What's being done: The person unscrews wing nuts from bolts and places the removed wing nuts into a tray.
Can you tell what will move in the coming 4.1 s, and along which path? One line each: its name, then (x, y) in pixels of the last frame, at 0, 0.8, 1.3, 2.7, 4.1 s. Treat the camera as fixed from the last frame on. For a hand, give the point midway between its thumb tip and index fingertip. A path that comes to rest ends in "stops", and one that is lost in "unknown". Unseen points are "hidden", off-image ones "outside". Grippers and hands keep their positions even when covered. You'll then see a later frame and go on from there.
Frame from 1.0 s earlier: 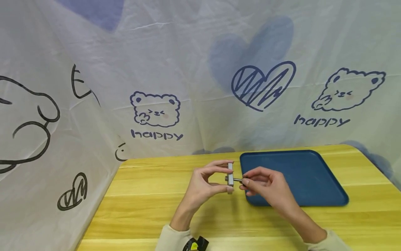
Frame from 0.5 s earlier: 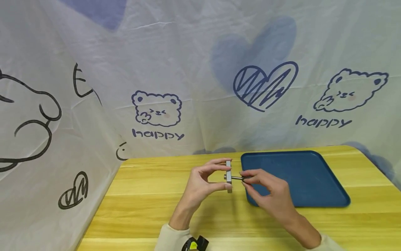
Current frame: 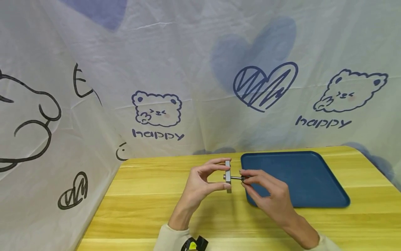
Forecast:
gray metal plate with bolt: (228, 177) (228, 177) (226, 176) (244, 203) (251, 219)
black wing nut: (242, 178) (243, 179) (245, 178) hidden (280, 181)
left hand: (228, 174) (228, 174) (226, 172) (242, 197) (243, 213)
right hand: (240, 182) (239, 183) (242, 178) (273, 177) (284, 185)

